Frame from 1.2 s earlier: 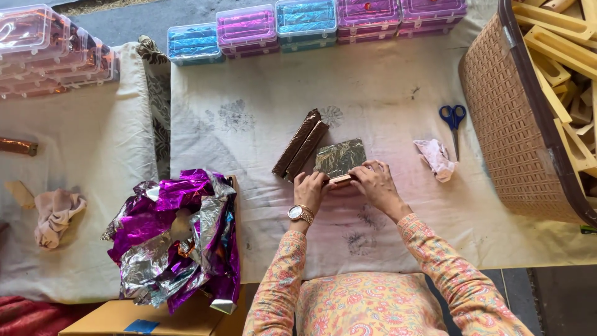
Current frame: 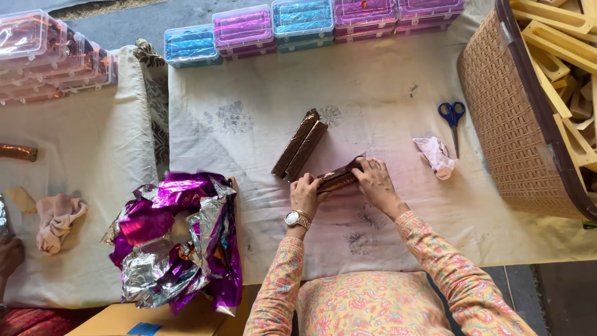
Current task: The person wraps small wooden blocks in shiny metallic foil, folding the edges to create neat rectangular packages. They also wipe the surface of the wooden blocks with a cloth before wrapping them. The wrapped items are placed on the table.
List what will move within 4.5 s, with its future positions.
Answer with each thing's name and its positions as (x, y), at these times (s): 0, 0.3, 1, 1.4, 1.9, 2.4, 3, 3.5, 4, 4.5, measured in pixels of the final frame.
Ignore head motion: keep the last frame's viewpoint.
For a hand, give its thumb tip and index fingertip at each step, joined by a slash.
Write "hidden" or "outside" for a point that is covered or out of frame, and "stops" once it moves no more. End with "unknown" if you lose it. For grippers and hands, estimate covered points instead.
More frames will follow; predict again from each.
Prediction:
small wooden block in brown metallic foil: (340, 177) (339, 179) (347, 176) (349, 176) (347, 171) (347, 170) (336, 153) (326, 148) stops
left hand: (329, 193)/(320, 180) (331, 194)/(317, 175) (336, 179)/(338, 176) (335, 179)/(341, 170) (337, 179)/(338, 174) (337, 179)/(336, 170) (329, 167)/(324, 153) (320, 162)/(315, 152) (319, 159)/(312, 148) (325, 161)/(315, 143)
right hand: (360, 182)/(353, 168) (358, 180)/(351, 164) (354, 181)/(355, 167) (356, 181)/(350, 151) (357, 176)/(356, 166) (357, 171)/(355, 164) (368, 177)/(375, 161) stops

